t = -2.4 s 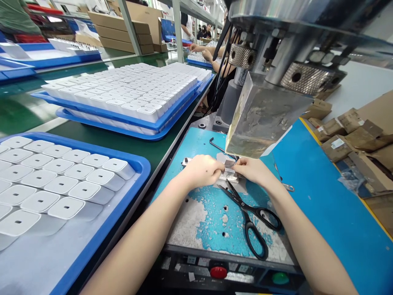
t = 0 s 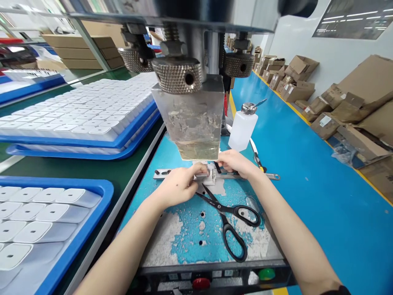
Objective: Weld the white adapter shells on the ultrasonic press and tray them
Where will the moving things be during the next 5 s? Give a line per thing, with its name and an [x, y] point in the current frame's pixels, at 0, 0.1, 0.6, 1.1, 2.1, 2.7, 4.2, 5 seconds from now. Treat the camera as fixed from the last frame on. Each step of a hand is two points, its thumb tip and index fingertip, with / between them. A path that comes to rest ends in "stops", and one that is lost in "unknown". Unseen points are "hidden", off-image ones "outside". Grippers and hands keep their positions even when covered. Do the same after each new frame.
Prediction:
thin black strip tool: [217, 168] [216, 168] hidden hidden [217, 164] [214, 167] [209, 163] [197, 167]
left hand: [190, 184]/[205, 176] [188, 183]/[202, 174] [188, 183]/[199, 177] [185, 182]/[199, 175] [179, 170]/[191, 165] [181, 171]/[193, 166] stops
right hand: [215, 161]/[221, 166] [214, 161]/[219, 169] [211, 172]/[220, 180] [214, 179]/[208, 185] [215, 155]/[220, 155] [216, 158]/[222, 168] [206, 166]/[209, 173] [195, 172]/[187, 170]

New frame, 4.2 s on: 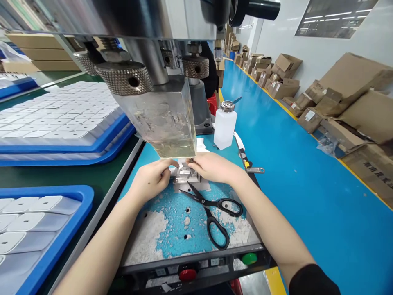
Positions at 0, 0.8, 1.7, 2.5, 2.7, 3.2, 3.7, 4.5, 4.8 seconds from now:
thin black strip tool: [191, 161] [180, 166] [184, 161] [187, 164] [188, 165] [190, 167] [216, 139] [200, 159] [198, 160]
left hand: [167, 169]/[177, 167] [166, 170]/[177, 166] [166, 170]/[178, 164] [167, 169]/[177, 166] [167, 169]/[178, 166] [171, 173]/[179, 171] [183, 180]/[190, 177] [182, 182]/[188, 177] [185, 183]/[192, 176]
right hand: [188, 164]/[192, 171] [178, 170]/[170, 169] [178, 163]/[177, 166] [180, 156]/[179, 161] [182, 155]/[181, 160] [189, 160]/[192, 156] [208, 138]/[210, 141] [202, 155]/[205, 159] [202, 153]/[204, 155]

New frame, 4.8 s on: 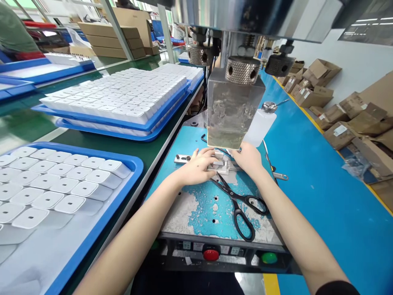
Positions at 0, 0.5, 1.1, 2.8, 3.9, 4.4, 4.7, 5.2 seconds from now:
right hand: [232, 148]/[232, 150] [233, 147]/[233, 149] [233, 148]/[232, 150] outside/[200, 244] unknown

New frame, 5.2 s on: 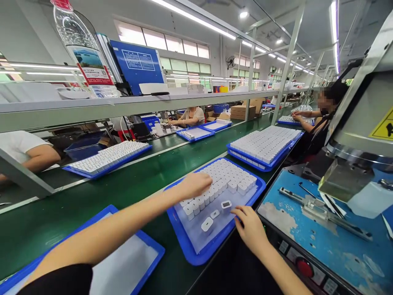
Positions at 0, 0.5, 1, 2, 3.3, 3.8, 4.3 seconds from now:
white adapter shell: [226, 206] [226, 206] [226, 205] [225, 206] [227, 202] [231, 197] [231, 196]
white adapter end cap: [215, 214] [219, 207] [225, 198] hidden hidden hidden hidden
blue tray with white liner: [111, 266] [111, 266] [111, 266] outside [84, 286] [114, 249] [121, 249]
left hand: [208, 181]/[208, 182] [215, 212]/[218, 213] [228, 202]/[225, 197] [153, 233]/[145, 223] [192, 232]/[186, 215] [197, 225]/[191, 211] [199, 224]/[192, 209]
right hand: [237, 218]/[230, 214] [234, 210]/[229, 202] [230, 204]/[227, 200] [230, 206]/[225, 206] [231, 201]/[228, 201] [235, 197]/[230, 197] [236, 197]/[229, 196]

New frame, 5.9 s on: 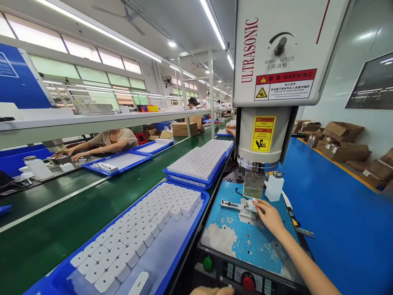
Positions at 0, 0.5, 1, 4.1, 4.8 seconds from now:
white adapter shell: [252, 206] [245, 206] [248, 208] [206, 246] outside

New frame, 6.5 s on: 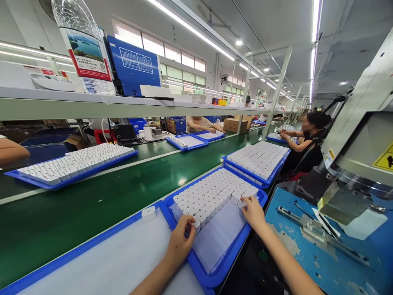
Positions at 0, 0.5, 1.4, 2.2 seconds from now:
left hand: [193, 226]/[195, 225] [200, 239]/[208, 236] [231, 201]/[246, 186] [231, 200]/[246, 186]
right hand: [248, 208]/[242, 200] [246, 207]/[253, 194] [243, 207]/[249, 191] [241, 210]/[251, 189]

